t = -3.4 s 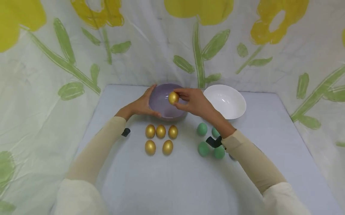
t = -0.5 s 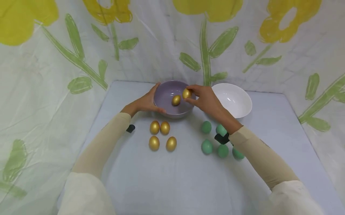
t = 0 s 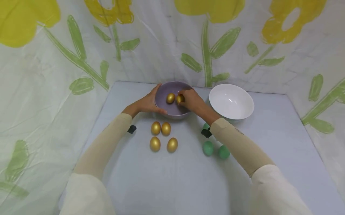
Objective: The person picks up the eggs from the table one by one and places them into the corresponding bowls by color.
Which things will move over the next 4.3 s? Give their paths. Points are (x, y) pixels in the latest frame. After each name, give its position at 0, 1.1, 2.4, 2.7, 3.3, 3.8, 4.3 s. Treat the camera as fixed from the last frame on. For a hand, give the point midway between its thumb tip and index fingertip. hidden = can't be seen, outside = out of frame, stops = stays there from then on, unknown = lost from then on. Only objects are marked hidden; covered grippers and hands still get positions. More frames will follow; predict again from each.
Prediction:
gold egg: (172, 145) (172, 145) (195, 94) (187, 95) stops
right hand: (176, 100) (174, 110) (191, 97) (185, 96) (183, 99) (182, 98) (168, 103)

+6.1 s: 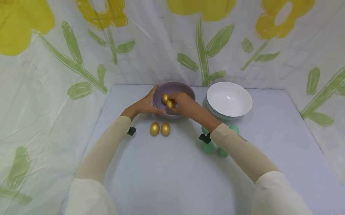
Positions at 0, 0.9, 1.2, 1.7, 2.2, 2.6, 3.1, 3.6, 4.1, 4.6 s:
gold egg: (165, 130) (165, 130) (165, 130) (165, 130) (165, 130) (166, 129) (167, 130) (183, 99) (179, 102) (176, 105)
right hand: (167, 104) (163, 107) (164, 107) (164, 104) (158, 124) (163, 132) (165, 130) (180, 102) (176, 102) (174, 106)

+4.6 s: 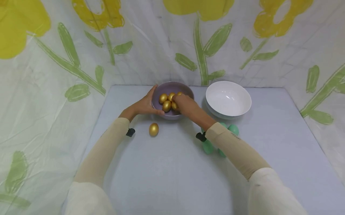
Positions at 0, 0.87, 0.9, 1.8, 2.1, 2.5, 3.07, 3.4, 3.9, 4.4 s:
gold egg: (154, 130) (154, 130) (154, 130) (153, 130) (152, 130) (161, 123) (185, 93) (182, 101) hidden hidden
right hand: (173, 106) (173, 105) (172, 105) (149, 131) (149, 131) (157, 125) (180, 96) (180, 102) stops

